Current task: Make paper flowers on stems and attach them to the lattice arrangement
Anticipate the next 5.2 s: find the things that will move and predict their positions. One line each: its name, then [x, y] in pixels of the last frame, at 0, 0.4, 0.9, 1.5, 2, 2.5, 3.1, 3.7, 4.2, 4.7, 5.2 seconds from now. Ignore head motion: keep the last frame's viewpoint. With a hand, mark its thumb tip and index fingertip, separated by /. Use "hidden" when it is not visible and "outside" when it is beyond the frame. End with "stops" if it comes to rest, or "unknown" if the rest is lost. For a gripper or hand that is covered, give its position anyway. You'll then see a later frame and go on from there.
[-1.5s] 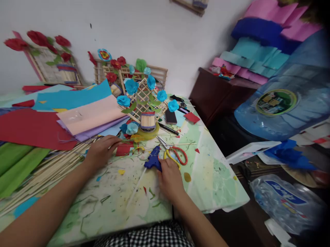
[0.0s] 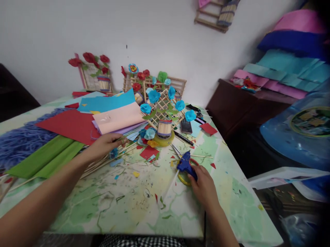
bunch of thin green stems: [128, 137] [131, 126] [119, 124] [123, 140] [165, 137] [188, 133] [204, 130] [197, 130] [204, 130] [191, 135] [173, 144]
left hand: [128, 141]/[126, 145] [129, 132]/[129, 134] [120, 133]/[122, 132] [128, 141]/[128, 144] [155, 150]/[155, 156] [161, 155]/[157, 161] [156, 150]/[157, 151] [154, 147]/[155, 148] unknown
right hand: [190, 175]/[189, 167] [192, 153]/[193, 151] [179, 150]/[178, 150] [196, 148]/[195, 151] [171, 134]/[171, 130] [191, 124]/[187, 130] [214, 120]/[210, 127] [199, 122]/[199, 127] [210, 121]/[208, 125] [196, 122]/[195, 129] [192, 128]/[187, 134]

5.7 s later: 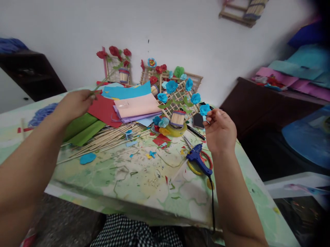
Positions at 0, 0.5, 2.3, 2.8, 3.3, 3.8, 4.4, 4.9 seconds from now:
bunch of thin green stems: [97, 89] [110, 115] [128, 109] [127, 108] [127, 112] stops
single thin green stem: hidden hidden hidden hidden hidden [118, 82] [196, 135] [198, 132]
left hand: [95, 97]/[97, 99] [106, 123]/[104, 123] [125, 115]/[126, 115] [121, 112]/[122, 111] unknown
right hand: [215, 112]/[213, 113] [218, 138]/[212, 144] [204, 146]/[203, 150] [204, 146]/[203, 149] [203, 146]/[202, 150] [210, 144]/[206, 145] [203, 123]/[202, 131] [202, 125]/[202, 129]

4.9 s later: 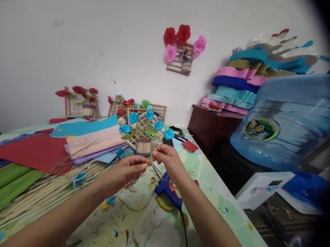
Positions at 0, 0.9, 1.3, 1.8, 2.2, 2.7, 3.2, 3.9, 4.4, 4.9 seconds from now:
left hand: [149, 165]/[149, 163] [149, 164]/[148, 167] [152, 166]/[151, 170] [152, 167]/[149, 169] [149, 162]/[146, 163] [151, 166]/[147, 167] [153, 166]/[153, 170] [150, 164]/[150, 168] [149, 162]/[148, 165] [151, 166]/[150, 170]
right hand: [153, 152]/[155, 156] [159, 147]/[158, 152] [168, 142]/[168, 148] [183, 136]/[182, 140] [181, 136]/[180, 147] [169, 141]/[169, 150] [156, 150]/[157, 154] [153, 153]/[155, 161] [166, 144]/[166, 147] [158, 148]/[159, 153]

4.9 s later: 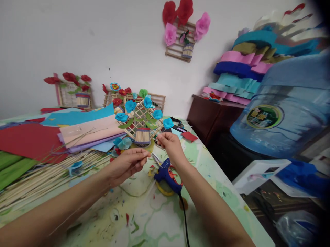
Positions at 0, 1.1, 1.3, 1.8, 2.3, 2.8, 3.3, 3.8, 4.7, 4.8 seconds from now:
blue hot glue gun: [164, 173] [159, 172] [158, 173] [169, 163] [177, 172] stops
red and yellow scissors: [159, 162] [159, 162] [159, 162] [159, 162] [159, 162] [160, 169] [163, 151] [148, 166] [149, 167] [152, 164]
single thin green stem: [153, 150] [134, 164] [131, 164] [129, 165] [126, 163] [127, 161] [125, 160] [120, 157] [129, 172] [130, 171]
left hand: [150, 153]/[149, 157] [133, 165]/[134, 165] [130, 168]/[132, 166] [127, 167]/[128, 167] [128, 164]/[128, 165] [127, 165]/[127, 162] [125, 162]/[126, 162] [121, 160]/[121, 162] [131, 173]/[127, 177] [131, 172]/[128, 175]
right hand: [157, 135]/[157, 141] [158, 169]/[166, 166] [159, 179]/[167, 169] [174, 170]/[181, 156] [184, 172]/[184, 167] [169, 181]/[168, 170] [162, 161]/[171, 145] [144, 179]/[149, 156] [145, 179]/[151, 159] [149, 173]/[156, 154]

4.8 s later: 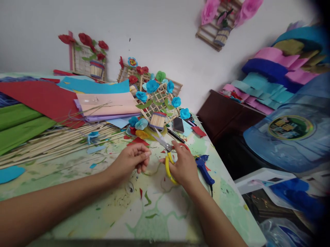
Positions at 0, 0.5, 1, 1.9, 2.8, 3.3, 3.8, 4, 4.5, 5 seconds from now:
red and yellow scissors: [169, 150] [159, 158] [162, 156] [162, 155] [164, 154] [164, 154] [167, 153] [162, 156] [164, 156] [199, 141]
single thin green stem: [151, 151] [148, 153] [151, 152] [150, 152] [148, 148] [148, 150] [145, 144] [147, 151] [150, 149] [151, 149]
left hand: [152, 152]/[148, 155] [151, 153]/[147, 157] [153, 152]/[150, 155] [151, 152]/[149, 155] [148, 150]/[145, 152] [149, 151]/[145, 153] [145, 145]/[143, 147] [149, 150]/[145, 154] [150, 151]/[147, 153] [151, 153]/[148, 156]
right hand: [165, 157]/[172, 141] [154, 169]/[161, 148] [157, 166]/[162, 148] [155, 164]/[163, 145] [157, 163]/[165, 146] [160, 161]/[166, 146] [162, 162]/[168, 145] [157, 166]/[162, 148] [159, 165]/[163, 149] [194, 142]/[191, 141]

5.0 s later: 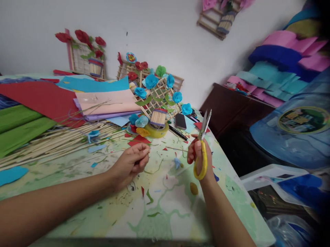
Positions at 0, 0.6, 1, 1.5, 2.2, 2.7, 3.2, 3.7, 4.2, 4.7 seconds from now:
red and yellow scissors: [201, 137] [185, 146] [180, 147] [182, 146] [161, 158] [163, 157] [192, 139] [161, 157] [178, 149] [162, 158]
single thin green stem: [151, 147] [161, 164] [161, 163] [162, 165] [147, 148] [149, 150] [149, 145] [149, 149] [147, 145] [153, 155]
left hand: [151, 150]/[148, 154] [162, 166]/[158, 169] [162, 166]/[159, 169] [162, 167]/[158, 171] [148, 148]/[146, 151] [150, 150]/[148, 152] [149, 145]/[147, 149] [151, 147]/[148, 151] [147, 144]/[144, 147] [154, 154]/[151, 158]
right hand: [196, 138]/[193, 137] [171, 152]/[177, 144] [166, 158]/[171, 147] [169, 155]/[174, 146] [156, 170]/[158, 154] [159, 168]/[160, 153] [185, 142]/[182, 140] [155, 170]/[158, 154] [169, 156]/[175, 142] [156, 167]/[159, 154]

